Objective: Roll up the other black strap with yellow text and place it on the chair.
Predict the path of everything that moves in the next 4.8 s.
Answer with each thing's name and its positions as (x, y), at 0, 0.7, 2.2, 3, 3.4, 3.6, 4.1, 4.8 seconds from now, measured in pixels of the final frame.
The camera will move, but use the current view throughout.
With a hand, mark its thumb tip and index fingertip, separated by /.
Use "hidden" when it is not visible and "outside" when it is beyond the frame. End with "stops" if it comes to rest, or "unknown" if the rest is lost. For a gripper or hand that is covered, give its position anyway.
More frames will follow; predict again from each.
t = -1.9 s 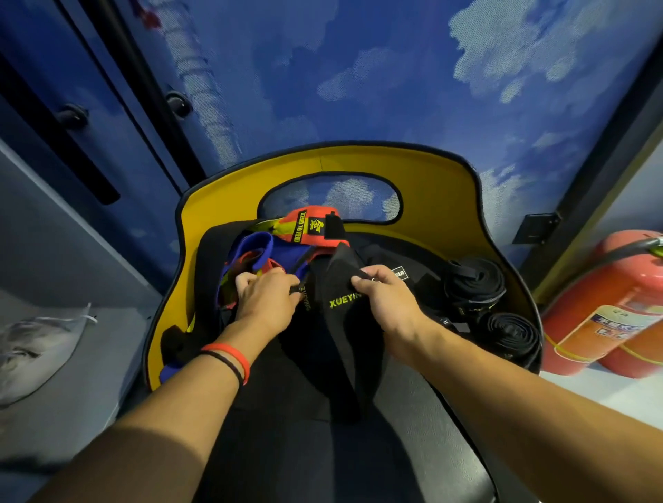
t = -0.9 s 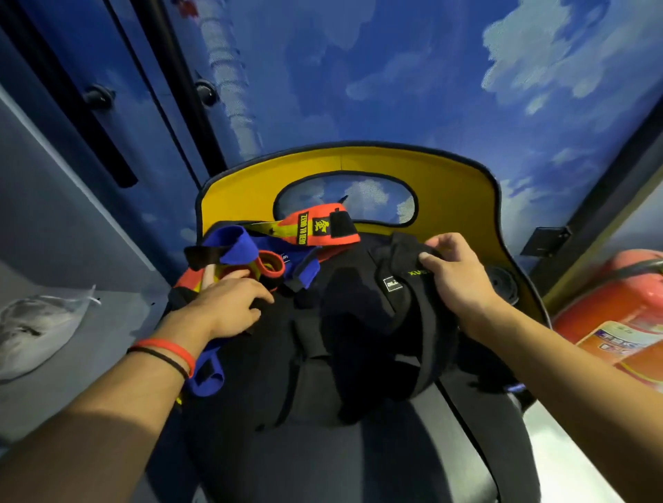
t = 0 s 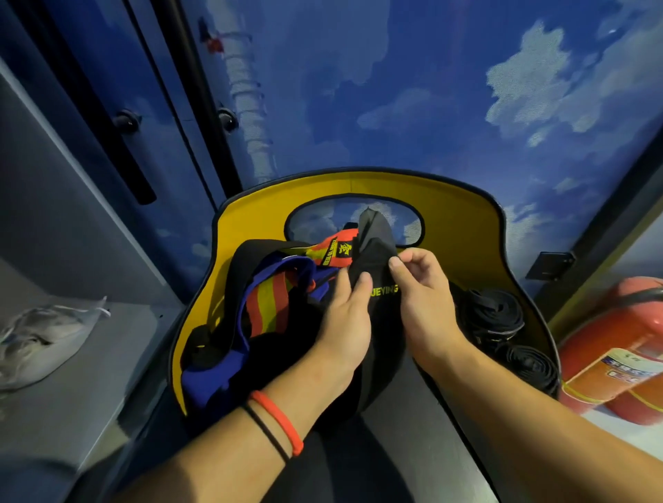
black strap with yellow text: (381, 311) (361, 282) (366, 360) (371, 387) (376, 398) (376, 397) (379, 430) (382, 460)
left hand: (366, 271)/(344, 253) (323, 239)/(361, 251) (340, 321)/(353, 281) (347, 389)/(354, 357) (346, 409)/(359, 369) (355, 418)/(351, 377) outside/(369, 464) outside
right hand: (390, 260)/(395, 262) (344, 283)/(361, 262) (368, 334)/(379, 320) (376, 388)/(392, 374) (394, 428)/(393, 397) (411, 461)/(409, 416) outside/(425, 502) outside

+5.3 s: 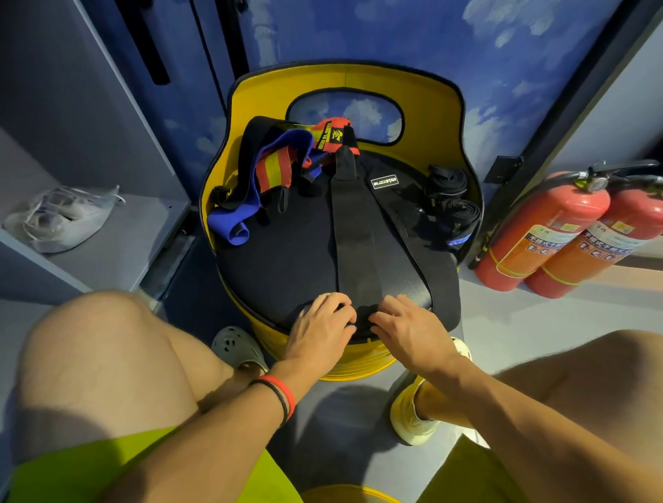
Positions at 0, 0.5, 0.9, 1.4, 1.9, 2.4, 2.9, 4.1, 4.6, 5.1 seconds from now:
left hand: (356, 326)/(353, 317) (353, 319)/(350, 313) (354, 305)/(347, 307) (350, 304)/(349, 297) (350, 296)/(340, 303) (349, 301)/(344, 290) (352, 296)/(342, 300) (353, 281)/(350, 275) (348, 270)/(341, 269) (358, 275)/(350, 279)
right hand: (374, 326)/(377, 322) (374, 324)/(373, 316) (377, 327)/(375, 314) (379, 307)/(378, 302) (374, 309)/(369, 302) (370, 299)/(373, 294) (374, 295)/(376, 296) (365, 284)/(369, 283) (362, 289)/(371, 282) (367, 280)/(376, 284)

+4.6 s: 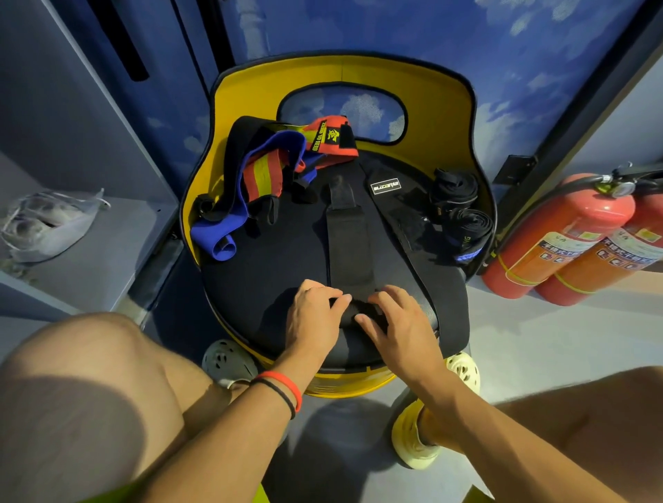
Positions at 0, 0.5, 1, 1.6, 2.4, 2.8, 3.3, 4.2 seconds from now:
black strap with yellow text: (350, 268) (353, 267) (356, 271) (350, 280) (351, 285) (351, 296) (353, 291) (346, 296)
left hand: (344, 291)/(338, 288) (355, 298)/(347, 300) (349, 306)/(342, 298) (336, 305)/(327, 322) (343, 318)/(333, 293) (340, 304)/(333, 319) (342, 291)/(332, 291) (347, 310)/(333, 310)
right hand: (360, 314)/(370, 304) (366, 304)/(376, 307) (366, 332)/(370, 305) (366, 315)/(376, 308) (369, 323)/(364, 296) (363, 310)/(382, 314) (358, 322)/(367, 294) (360, 301)/(373, 313)

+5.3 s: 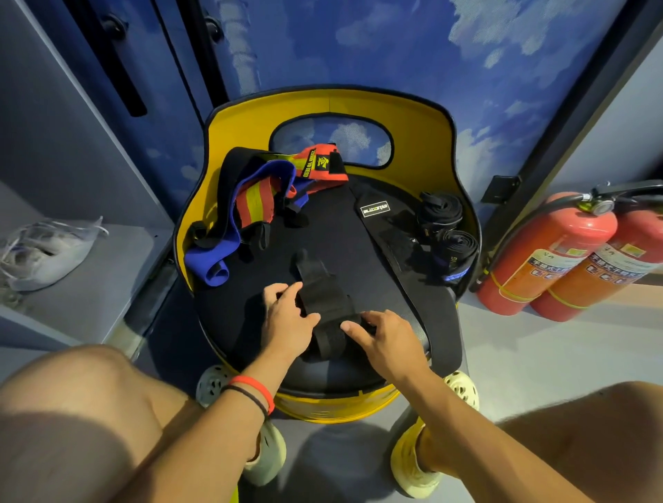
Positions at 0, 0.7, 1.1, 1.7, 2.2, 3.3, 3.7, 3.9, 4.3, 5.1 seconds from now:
black strap with yellow text: (327, 314) (337, 321) (342, 315) (341, 327) (343, 334) (349, 315) (345, 301) (348, 295) (344, 320) (339, 309)
left hand: (316, 312)/(302, 283) (340, 337)/(327, 318) (332, 304)/(319, 306) (330, 309)/(323, 325) (338, 300)/(319, 329) (344, 327)/(345, 296) (326, 308)/(325, 278) (323, 308)/(330, 278) (321, 347)/(327, 309) (317, 308)/(322, 302)
right hand: (345, 319)/(358, 313) (353, 314)/(373, 337) (350, 342)/(356, 315) (349, 317)/(360, 319) (347, 360)/(346, 313) (332, 333)/(351, 296) (333, 325)/(344, 281) (345, 324)/(357, 284) (360, 340)/(341, 301) (344, 323)/(344, 308)

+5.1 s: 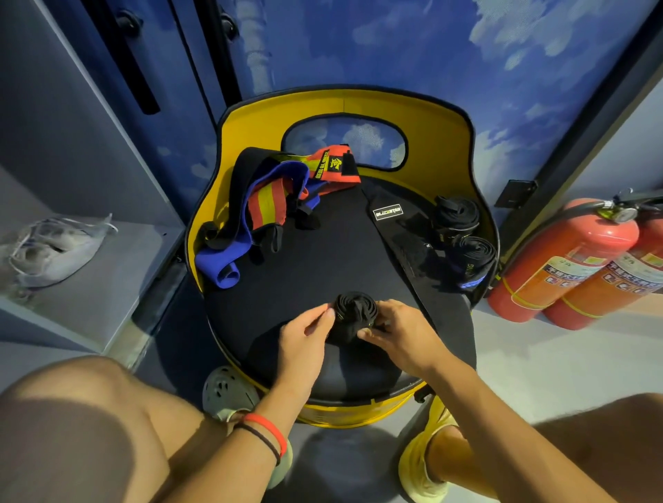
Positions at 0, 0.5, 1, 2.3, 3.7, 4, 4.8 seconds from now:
black strap with yellow text: (353, 315) (351, 321) (351, 317) (435, 184) stops
black strap with white text: (423, 270) (423, 270) (423, 270) (423, 270) (377, 247) (377, 250) (383, 262)
left hand: (330, 313)/(335, 307) (342, 305)/(335, 302) (342, 299)/(335, 299) (369, 212)/(377, 213) (357, 221)/(357, 205) (361, 231)/(371, 199) (368, 243)/(371, 222)
right hand: (358, 329)/(357, 314) (363, 301)/(351, 310) (352, 343)/(353, 295) (434, 187)/(447, 181) (386, 198)/(374, 185) (369, 248)/(394, 196) (370, 267)/(381, 246)

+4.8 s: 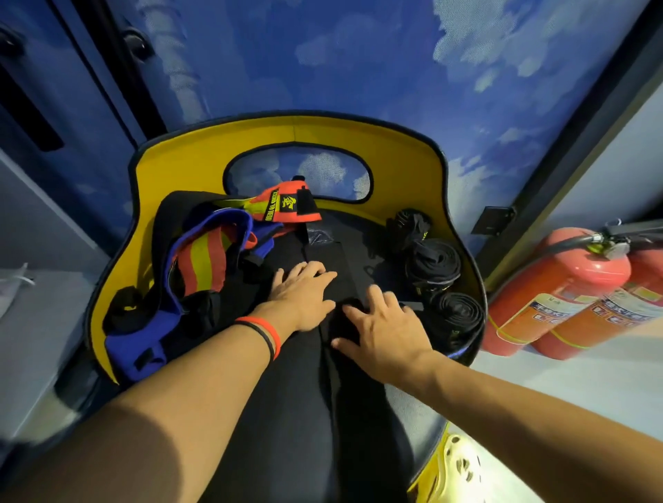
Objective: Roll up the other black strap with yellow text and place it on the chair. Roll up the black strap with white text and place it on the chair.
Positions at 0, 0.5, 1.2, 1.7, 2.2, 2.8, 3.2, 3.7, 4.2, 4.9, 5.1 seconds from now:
black strap with white text: (347, 337) (342, 343) (282, 342) (282, 342) (282, 342) (282, 342) (282, 342) (282, 342) (282, 342) hidden hidden
black strap with white text: (166, 230) (166, 230) (223, 256) (275, 289) (343, 285) (347, 328) (341, 334) (366, 349) (370, 317) (321, 289) (309, 289)
blue strap: (168, 306) (168, 306) (210, 305) (209, 217) (256, 301) (228, 307) (214, 312) (150, 318) stops
red and yellow striped strap: (204, 259) (204, 259) (204, 259) (204, 259) (204, 259) (204, 259) (204, 259) (228, 245) (219, 244) (198, 241) (198, 241)
left hand: (331, 298)/(334, 270) (282, 248)/(300, 254) (216, 272)/(204, 242) (254, 311)/(268, 300) (254, 320)/(267, 281) (275, 283)/(261, 258) (274, 254)/(264, 277) (303, 268)/(307, 242) (299, 219)/(303, 279) (296, 206)/(302, 218) (279, 208)/(308, 222)
right hand: (334, 338)/(346, 304) (328, 346)/(337, 303) (250, 245)/(251, 225) (262, 244)/(282, 247) (354, 234)/(347, 222) (335, 246)/(349, 253) (337, 273)/(333, 252) (352, 320)/(339, 304) (355, 270)/(345, 250) (340, 219)/(335, 221) (291, 252)/(310, 247)

